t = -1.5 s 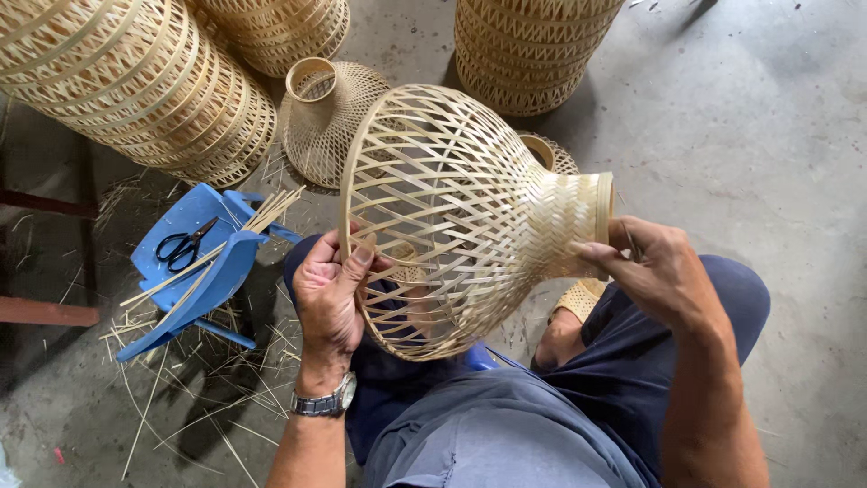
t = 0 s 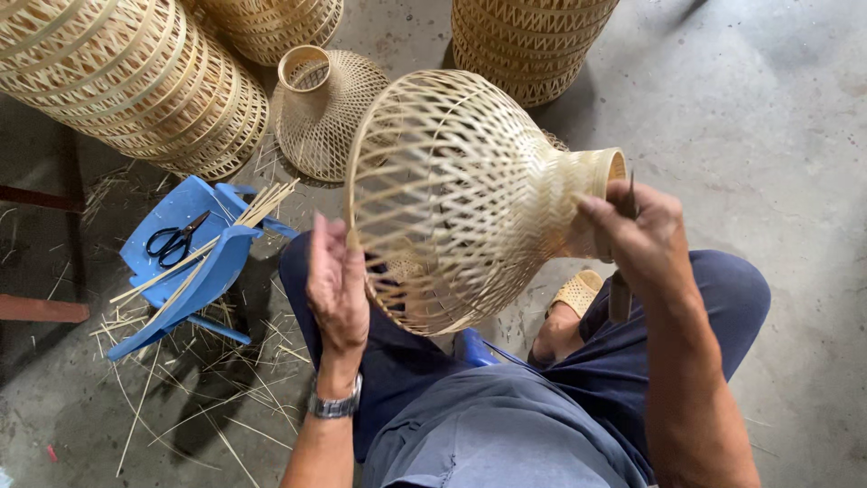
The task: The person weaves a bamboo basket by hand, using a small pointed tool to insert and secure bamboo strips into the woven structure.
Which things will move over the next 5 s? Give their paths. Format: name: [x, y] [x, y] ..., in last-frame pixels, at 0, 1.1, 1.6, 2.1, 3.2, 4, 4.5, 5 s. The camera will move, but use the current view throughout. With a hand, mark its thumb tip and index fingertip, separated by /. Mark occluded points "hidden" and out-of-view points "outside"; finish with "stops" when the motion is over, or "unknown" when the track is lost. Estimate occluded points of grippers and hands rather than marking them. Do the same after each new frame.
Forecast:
woven bamboo basket: [477, 203] [463, 244] [457, 237] [459, 240] [446, 241] [439, 241] stops
wooden-handled pointed knife: [625, 258] [632, 250] [605, 275] [573, 305] [531, 289] [525, 279] [542, 282] [549, 263]
left hand: [358, 245]/[320, 211] [343, 248]/[409, 212] [345, 265]/[409, 218] [354, 276]/[414, 229] [370, 284]/[400, 223] [362, 299]/[396, 228] [370, 313]/[398, 237] [353, 301]/[380, 215]
right hand: [586, 201]/[583, 201] [581, 218]/[579, 201] [564, 254]/[563, 225] [462, 327]/[457, 268] [459, 294]/[464, 237] [454, 295]/[447, 229] [444, 307]/[442, 228] [477, 274]/[474, 205]

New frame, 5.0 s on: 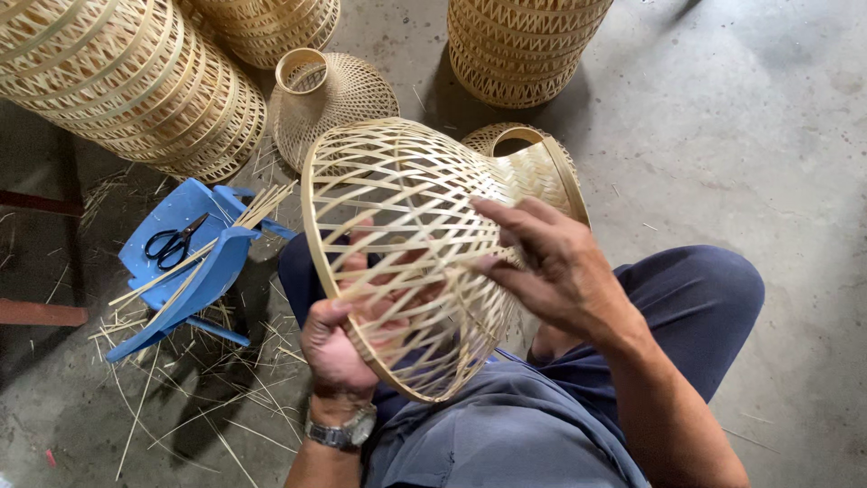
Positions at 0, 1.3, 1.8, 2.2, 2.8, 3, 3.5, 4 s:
wooden-handled pointed knife: [542, 264] [598, 258] [494, 303] [494, 305] [569, 228] [572, 223] [574, 220] [557, 282]
left hand: [349, 304]/[376, 219] [347, 280]/[389, 249] [343, 280]/[382, 232] [345, 281]/[383, 234] [335, 288]/[381, 239] [345, 301]/[401, 268] [368, 297]/[416, 254] [374, 300]/[415, 259]
right hand: [472, 277]/[468, 209] [523, 211]/[538, 191] [440, 316]/[442, 277] [438, 319]/[435, 284] [521, 217]/[540, 196] [533, 202]/[552, 204] [535, 203]/[551, 209] [483, 272]/[482, 234]

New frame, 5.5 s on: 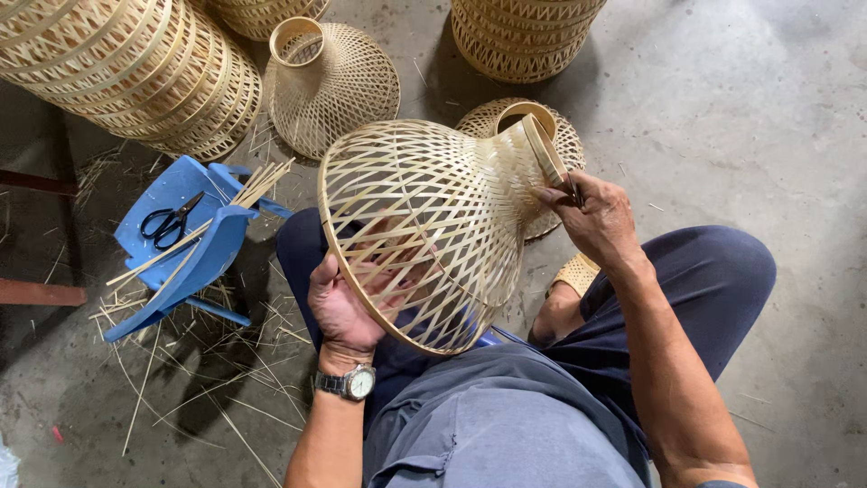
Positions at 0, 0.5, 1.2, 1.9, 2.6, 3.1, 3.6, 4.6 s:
wooden-handled pointed knife: [580, 203] [576, 206] [576, 189] [604, 230] [543, 288] [541, 286] [538, 284] [539, 293]
left hand: [323, 259]/[386, 218] [336, 248]/[391, 222] [331, 268]/[406, 224] [363, 258]/[409, 226] [365, 261]/[409, 231] [371, 267]/[400, 230] [374, 272]/[402, 228] [337, 249]/[375, 210]
right hand: [540, 190]/[553, 198] [538, 193]/[549, 198] [542, 175]/[559, 189] [533, 179]/[569, 152] [439, 305]/[439, 239] [429, 296]/[438, 225] [427, 295]/[438, 220] [446, 319]/[433, 249]

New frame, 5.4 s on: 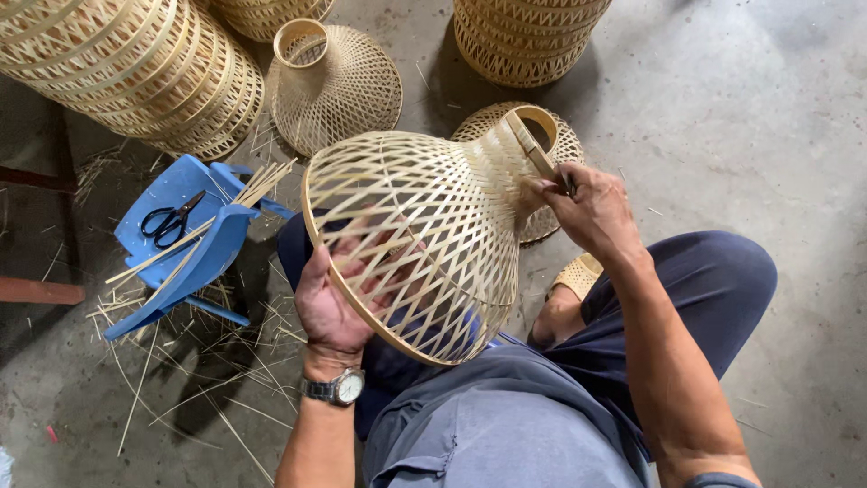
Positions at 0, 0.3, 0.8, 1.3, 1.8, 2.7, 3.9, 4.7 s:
woven bamboo basket: [427, 236] [435, 240] [435, 239] [435, 237] [437, 234] [433, 232] [443, 230] [442, 226]
wooden-handled pointed knife: [573, 197] [569, 197] [567, 199] [573, 199] [587, 254] [614, 224] [588, 261] [549, 273]
left hand: [322, 247]/[375, 215] [347, 271]/[401, 234] [356, 262]/[405, 234] [357, 261]/[402, 229] [362, 261]/[409, 230] [325, 236]/[379, 205] [373, 270]/[424, 236] [376, 273]/[421, 240]
right hand: [538, 186]/[553, 183] [536, 186]/[543, 191] [538, 183]/[547, 193] [539, 184]/[548, 196] [483, 247]/[499, 192] [543, 181]/[560, 156] [497, 256]/[497, 201] [432, 284]/[437, 212]

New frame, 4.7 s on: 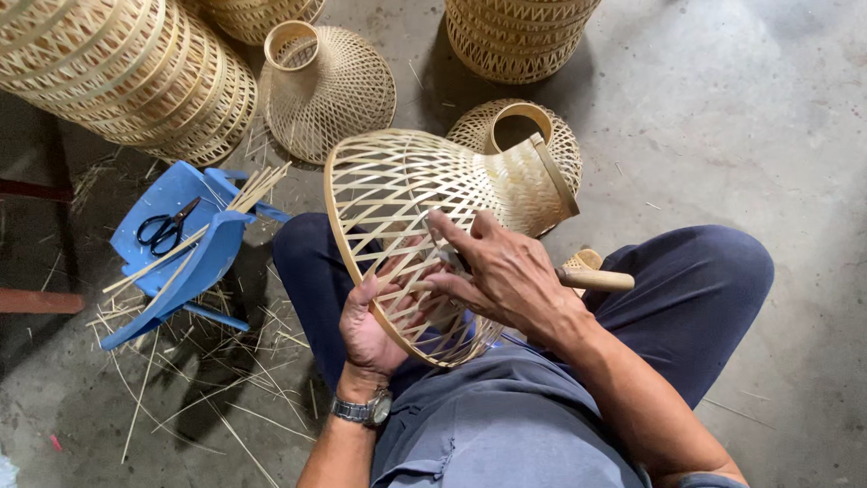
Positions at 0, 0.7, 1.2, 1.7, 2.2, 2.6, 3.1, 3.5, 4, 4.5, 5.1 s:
woven bamboo basket: [436, 228] [428, 235] [436, 232] [430, 232] [415, 234] stops
wooden-handled pointed knife: [545, 272] [578, 216] [579, 209] [565, 196] [501, 286] [502, 291] [492, 294] [492, 293] [512, 291] [510, 296] [505, 292]
left hand: [371, 276]/[416, 242] [346, 269]/[402, 235] [343, 261]/[400, 229] [334, 244]/[394, 222] [342, 261]/[384, 214] [342, 265]/[381, 219] [336, 268]/[379, 222] [342, 269]/[383, 225] [343, 272]/[383, 229] [347, 277]/[369, 225] [353, 281]/[366, 228]
right hand: [427, 286]/[430, 214] [532, 201]/[554, 158] [538, 191]/[562, 197] [523, 175]/[545, 184] [461, 275]/[462, 268] [445, 281]/[446, 270] [441, 284]/[442, 271] [438, 288]/[439, 273] [434, 293]/[431, 245] [414, 319]/[423, 238] [414, 317]/[420, 237]

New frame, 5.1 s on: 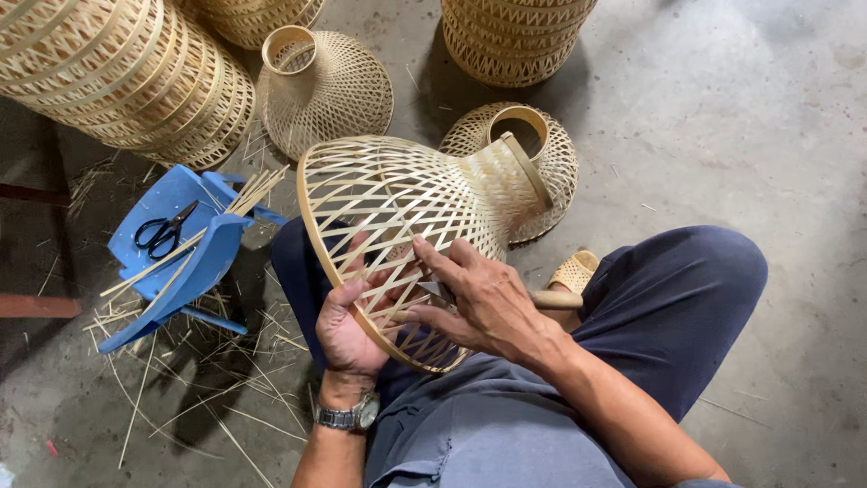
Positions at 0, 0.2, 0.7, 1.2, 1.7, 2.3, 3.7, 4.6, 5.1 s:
woven bamboo basket: [417, 236] [420, 233] [423, 231] [425, 235] [437, 228] [425, 234] [414, 232] stops
wooden-handled pointed knife: [504, 296] [528, 265] [579, 199] [571, 200] [504, 283] [511, 280] [503, 292] [516, 293] [614, 231]
left hand: [352, 285]/[365, 232] [345, 278]/[366, 228] [301, 264]/[354, 210] [336, 262]/[399, 230] [345, 261]/[405, 227] [326, 252]/[388, 219] [298, 246]/[356, 211] [303, 252]/[361, 218] [287, 236]/[349, 203]
right hand: [413, 320]/[419, 240] [458, 265]/[469, 208] [536, 187]/[538, 198] [535, 187]/[550, 164] [434, 286]/[438, 245] [468, 273]/[466, 251] [463, 286]/[461, 261] [442, 310]/[432, 266] [519, 192]/[539, 160]

